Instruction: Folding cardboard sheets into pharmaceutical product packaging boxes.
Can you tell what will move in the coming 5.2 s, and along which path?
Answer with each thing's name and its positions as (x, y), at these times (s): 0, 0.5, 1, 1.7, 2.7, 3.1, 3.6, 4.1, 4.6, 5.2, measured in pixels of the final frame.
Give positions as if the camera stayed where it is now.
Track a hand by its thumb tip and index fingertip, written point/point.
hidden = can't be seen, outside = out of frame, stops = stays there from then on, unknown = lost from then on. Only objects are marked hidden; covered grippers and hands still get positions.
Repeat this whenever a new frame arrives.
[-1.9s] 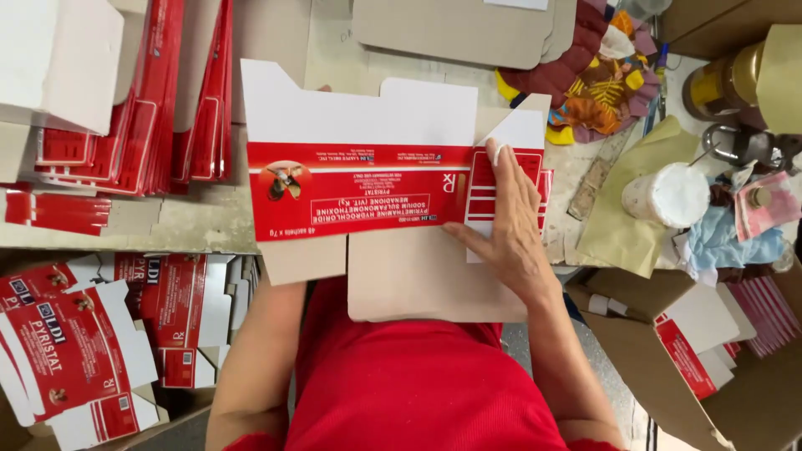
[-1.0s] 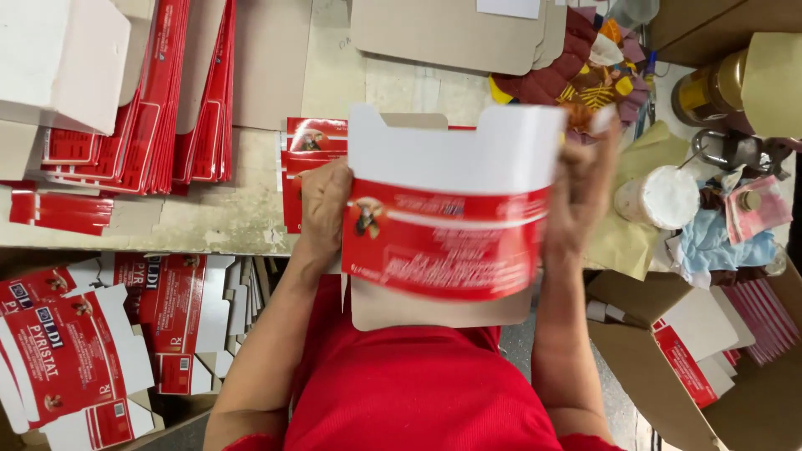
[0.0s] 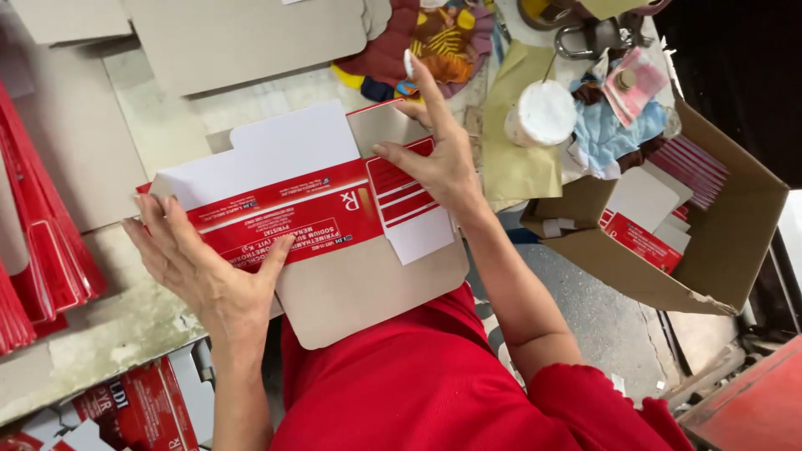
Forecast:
red and white medicine carton: (320, 219) (321, 216) (306, 225) (276, 232) (269, 261) (278, 267) (305, 261) (283, 247) (276, 244) hidden
red and white medicine carton: (251, 38) (251, 38) (251, 38) (251, 38) (251, 38) (251, 38) (251, 38) (251, 38) (210, 26) (269, 207)
left hand: (294, 240)/(167, 207) (295, 241)/(186, 200) (285, 243)/(177, 208) (264, 235)/(178, 235) (220, 172)/(210, 133) (301, 277)/(286, 264) (320, 242)/(312, 227) (229, 202)/(212, 178) (228, 195)/(196, 150) (162, 230)/(154, 185)
right hand: (378, 151)/(420, 56) (564, 131)/(538, 120) (433, 108)/(402, 100) (197, 193)/(132, 203) (334, 176)/(356, 75) (319, 192)/(234, 75) (346, 197)/(264, 129) (344, 124)/(342, 54) (234, 57)/outside (328, 212)/(314, 109)

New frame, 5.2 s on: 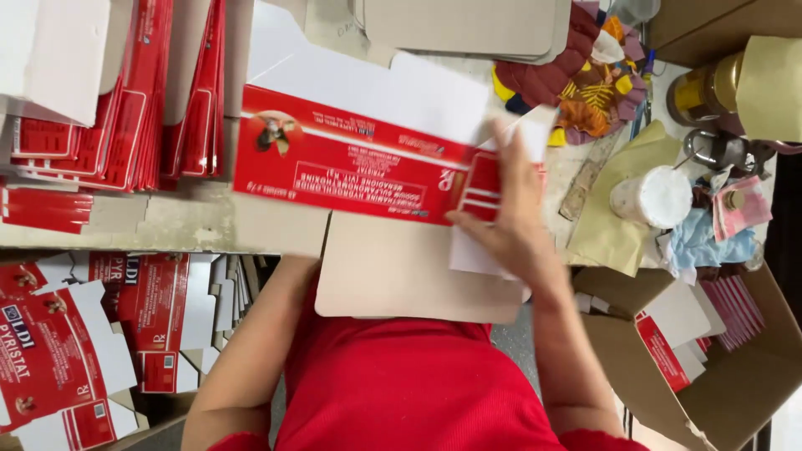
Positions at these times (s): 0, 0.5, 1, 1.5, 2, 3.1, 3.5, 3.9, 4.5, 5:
red and white medicine carton: (395, 182) (375, 196) (439, 213) (407, 208) (451, 211) (439, 210) (433, 208) (421, 211) (388, 208) (405, 220)
left hand: (345, 157)/(350, 118) (218, 165)/(270, 134) (330, 186)/(354, 164) (294, 161)/(274, 87) (400, 221)/(333, 136) (397, 220)/(338, 143) (393, 224)/(340, 148) (388, 215)/(332, 184) (386, 224)/(328, 179) (388, 135)/(414, 63)
right hand: (454, 212)/(511, 126) (463, 143)/(514, 61) (561, 149)/(628, 103) (467, 189)/(555, 124) (509, 191)/(607, 129) (579, 180)/(567, 161) (583, 181)/(559, 158) (466, 155)/(437, 130) (467, 153)/(454, 119) (497, 185)/(606, 139)

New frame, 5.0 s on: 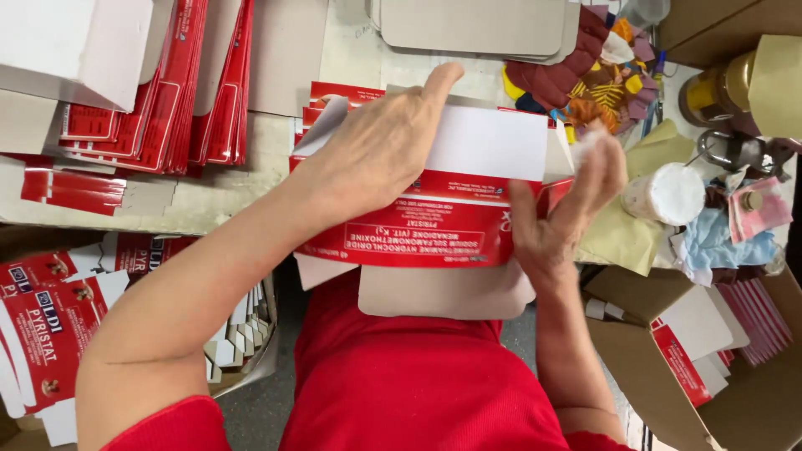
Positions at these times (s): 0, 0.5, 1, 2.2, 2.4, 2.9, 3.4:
red and white medicine carton: (432, 207) (444, 204) (443, 202) (471, 216) (475, 241) (440, 240) (413, 206)
left hand: (418, 127)/(447, 60) (392, 222)/(405, 164) (377, 191)/(357, 158) (473, 238)/(462, 244) (488, 239)/(480, 222) (433, 206)/(423, 200) (369, 148)/(401, 89)
right hand: (520, 180)/(629, 135) (485, 215)/(547, 114) (479, 226)/(542, 125) (483, 163)/(457, 58) (492, 183)/(464, 70) (608, 159)/(636, 99) (493, 112)/(505, 44)

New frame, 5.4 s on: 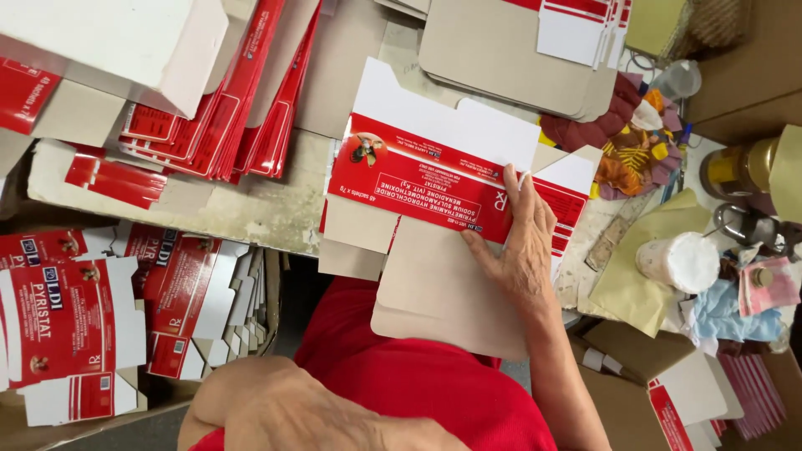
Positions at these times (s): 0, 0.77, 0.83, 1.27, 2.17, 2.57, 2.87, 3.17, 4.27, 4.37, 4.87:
red and white medicine carton: (451, 207) (464, 216) (467, 218) (454, 221) (468, 233) (448, 225) (463, 231) (481, 234) (473, 232) (471, 230) (462, 222)
right hand: (462, 234)/(526, 174) (479, 238)/(555, 192) (478, 240)/(553, 193) (538, 196)/(603, 136) (609, 216)/(650, 178) (505, 221)/(589, 173) (527, 220)/(624, 178) (592, 233)/(664, 201) (609, 218)/(604, 204) (611, 220)/(609, 209) (445, 154)/(413, 134)

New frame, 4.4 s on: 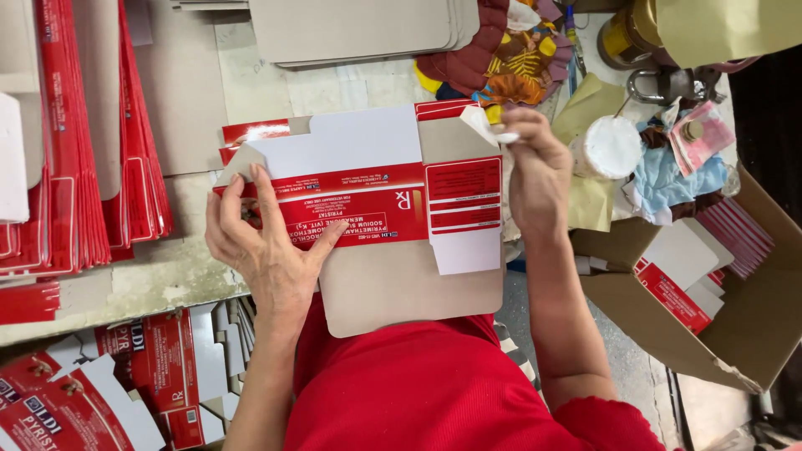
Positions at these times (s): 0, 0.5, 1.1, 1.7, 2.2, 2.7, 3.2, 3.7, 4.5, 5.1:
red and white medicine carton: (373, 213) (331, 227) (317, 242) (340, 249) (368, 258) (349, 257) (334, 226) (326, 231) hidden hidden
red and white medicine carton: (351, 28) (351, 28) (351, 28) (351, 28) (351, 28) (351, 28) (351, 28) (331, 13) (344, 195) (344, 223)
left hand: (349, 227)/(260, 175) (339, 221)/(270, 208) (303, 213)/(288, 152) (349, 217)/(334, 206) (410, 266)/(403, 260) (353, 218)/(344, 219) (312, 183)/(318, 126) (311, 175)/(299, 116) (268, 214)/(290, 166) (179, 212)/(195, 148)
right hand: (506, 137)/(497, 128) (296, 157)/(246, 155) (440, 161)/(472, 113) (426, 226)/(447, 125) (404, 185)/(352, 83) (495, 156)/(479, 62) (422, 140)/(400, 87) (353, 65)/outside (391, 236)/(414, 144) (430, 122)/(473, 37)

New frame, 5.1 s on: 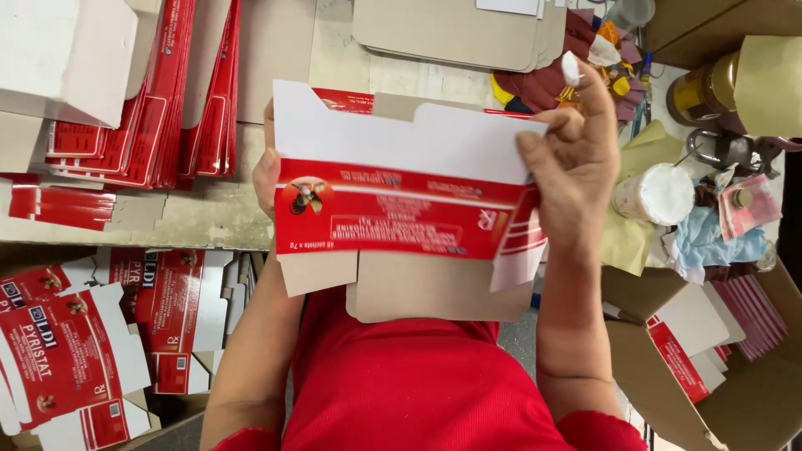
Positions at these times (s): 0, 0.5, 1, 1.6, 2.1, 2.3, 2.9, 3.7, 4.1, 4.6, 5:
red and white medicine carton: (411, 207) (446, 213) (412, 199) (435, 198) (434, 198) (434, 197) (413, 196) (423, 204) (437, 207) (466, 235) (430, 233)
left hand: (277, 155)/(299, 102) (343, 166)/(366, 179) (307, 152)/(293, 91) (407, 213)/(333, 136) (408, 213)/(347, 137) (407, 212)/(345, 136) (401, 205)/(337, 178) (427, 131)/(456, 70) (454, 221)/(437, 211) (491, 245)/(480, 227) (436, 212)/(428, 208)
right hand: (526, 132)/(592, 64) (568, 166)/(631, 130) (473, 194)/(563, 129) (524, 177)/(603, 116) (590, 164)/(576, 144) (579, 167)/(567, 150) (368, 144)/(323, 121) (560, 171)/(657, 151) (502, 232)/(543, 127) (488, 187)/(474, 73) (598, 186)/(618, 91)

